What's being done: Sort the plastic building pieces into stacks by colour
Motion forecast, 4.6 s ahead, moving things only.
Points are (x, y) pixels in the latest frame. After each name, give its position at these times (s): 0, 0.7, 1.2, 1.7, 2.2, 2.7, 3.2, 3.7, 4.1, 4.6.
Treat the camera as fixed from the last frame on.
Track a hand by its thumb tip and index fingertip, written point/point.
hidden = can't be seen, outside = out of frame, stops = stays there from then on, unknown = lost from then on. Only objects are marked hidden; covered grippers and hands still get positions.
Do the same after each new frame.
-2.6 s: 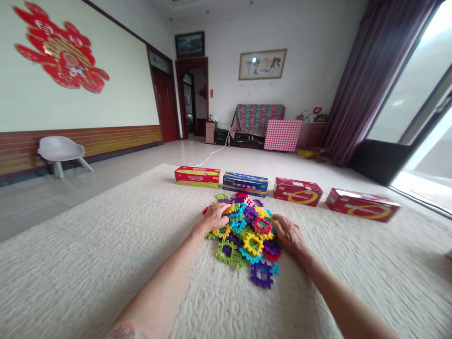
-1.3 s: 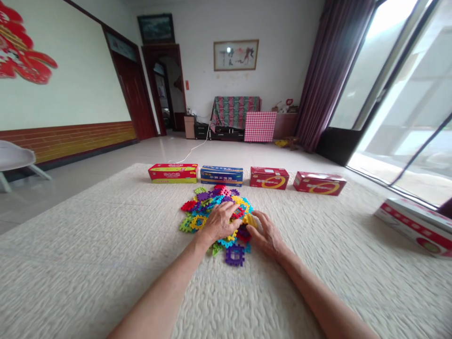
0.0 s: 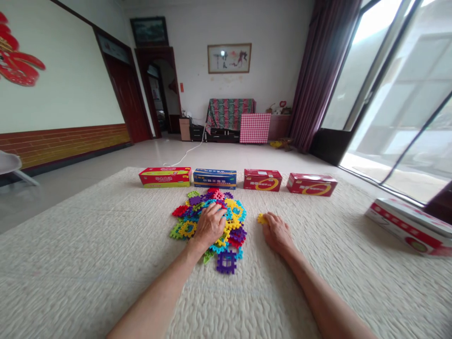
green plastic building piece: (193, 195) (196, 192) (201, 187) (211, 199) stops
red solid plastic building piece: (181, 211) (181, 211) (181, 211) (181, 211) (181, 211) (181, 212) (181, 213) (180, 212) (185, 215) (191, 220)
yellow plastic frame piece: hidden hidden hidden hidden hidden (204, 196) (198, 202) stops
left hand: (224, 216)/(229, 212) (196, 195)/(197, 191) (197, 186)/(198, 182) (195, 202)/(195, 196) unknown

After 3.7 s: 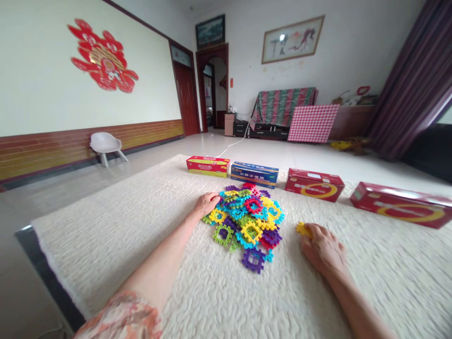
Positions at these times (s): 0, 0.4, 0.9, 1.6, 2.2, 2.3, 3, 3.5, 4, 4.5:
pile of colourful plastic building pieces: (246, 220) (246, 220) (246, 220) (246, 220) (246, 220) (246, 220) (256, 225) (255, 224) (258, 228) (257, 229)
yellow plastic building piece: (303, 229) (303, 230) (302, 232) (302, 234) (299, 231) (299, 232) (296, 228) (293, 226) (297, 227) (277, 202)
red solid plastic building piece: (214, 199) (218, 203) (224, 208) (225, 212) (225, 211) (225, 211) (235, 215) (234, 214) (240, 220) (240, 220)
left hand: (218, 198)/(222, 197) (225, 190)/(224, 188) (220, 197)/(223, 197) (221, 197)/(224, 198) (223, 196)/(226, 200) (224, 196)/(226, 200) (231, 202)/(233, 202) (231, 201)/(232, 201) (233, 196)/(236, 197) (225, 201)/(230, 197)
right hand: (306, 235)/(304, 227) (307, 235)/(304, 227) (308, 238)/(304, 230) (307, 240)/(303, 232) (305, 238)/(301, 228) (305, 238)/(301, 228) (304, 235)/(296, 224) (299, 233)/(294, 221) (302, 229)/(296, 220) (288, 205)/(279, 198)

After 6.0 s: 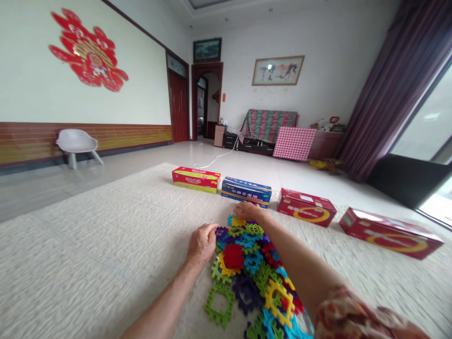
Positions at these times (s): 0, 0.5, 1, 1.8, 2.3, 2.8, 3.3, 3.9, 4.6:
pile of colourful plastic building pieces: hidden (261, 268) (256, 265) (272, 270) (272, 270) (285, 284) (270, 270) stops
yellow plastic frame piece: hidden hidden hidden (317, 257) (308, 252) (322, 253) (360, 281) (384, 283) (391, 266)
left hand: (212, 229)/(220, 226) (219, 233)/(225, 228) (227, 236)/(227, 228) (256, 247)/(252, 235) (243, 237)/(244, 233) (284, 249)/(288, 241) (369, 328)/(370, 333) (357, 313)/(358, 311) (353, 311)/(358, 310)

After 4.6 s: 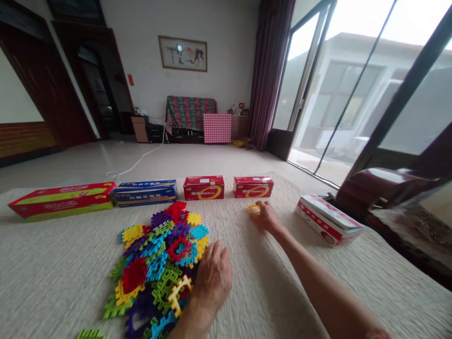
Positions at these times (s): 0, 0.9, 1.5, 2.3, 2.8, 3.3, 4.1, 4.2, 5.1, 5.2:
yellow solid plastic building piece: (194, 218) (194, 217) (254, 207) stops
yellow plastic frame piece: (132, 234) (132, 234) (132, 234) (132, 234) (132, 234) (132, 234) (124, 231) (123, 231) (126, 223) (126, 219)
left hand: (224, 258)/(230, 254) (216, 258)/(222, 246) (216, 257)/(224, 253) (223, 253)/(231, 249) (160, 223)/(171, 214) (131, 240)/(143, 232) unknown
right hand: (252, 212)/(256, 204) (198, 224)/(194, 214) (259, 214)/(253, 203) (259, 214)/(256, 202) (239, 240)/(233, 234) stops

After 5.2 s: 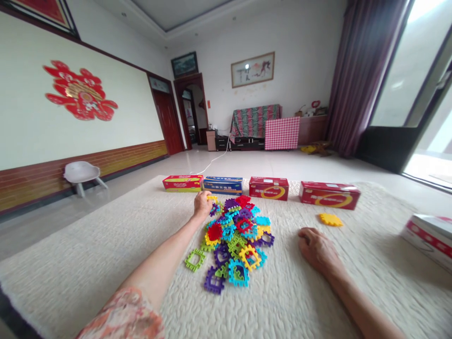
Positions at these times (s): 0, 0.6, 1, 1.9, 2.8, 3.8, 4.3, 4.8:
yellow plastic frame piece: (213, 198) (288, 233) (306, 239) (303, 238) (300, 235) (315, 231) (312, 232) (332, 217)
small yellow plastic building piece: hidden (288, 232) (311, 240) (324, 241) (334, 216) stops
left hand: (209, 200)/(212, 196) (275, 226)/(282, 221) (295, 234)/(299, 226) (300, 242)/(307, 237) (294, 243)/(297, 226) (293, 232)/(297, 228) stops
right hand: (304, 239)/(298, 237) (315, 239)/(306, 229) (316, 241)/(307, 235) (326, 247)/(320, 235) (324, 231)/(312, 218) (319, 227)/(301, 216) (314, 239)/(309, 230) (338, 223)/(329, 212)

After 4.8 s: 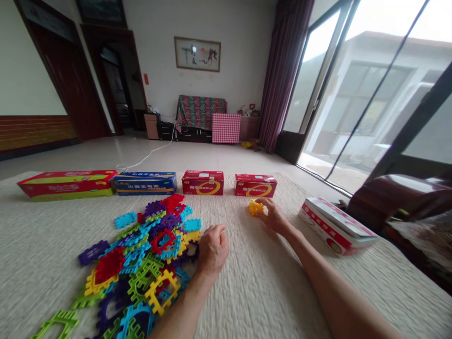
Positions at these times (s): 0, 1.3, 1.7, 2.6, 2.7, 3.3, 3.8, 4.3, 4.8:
yellow toothed plastic building piece: (190, 239) (190, 239) (190, 239) (195, 234) (196, 234) (218, 226) (261, 206) stops
left hand: (220, 233)/(227, 228) (221, 234)/(228, 229) (214, 231)/(221, 219) (184, 220)/(184, 206) (185, 219)/(185, 207) (203, 229)/(210, 217) (205, 229)/(211, 219) (205, 229)/(212, 220) (207, 230)/(215, 222)
right hand: (261, 212)/(255, 203) (255, 209)/(266, 199) (232, 226)/(226, 222) (192, 240)/(195, 225) (193, 240)/(194, 225) (222, 233)/(217, 221) (265, 210)/(259, 198) (265, 211)/(260, 200) (251, 204)/(260, 194)

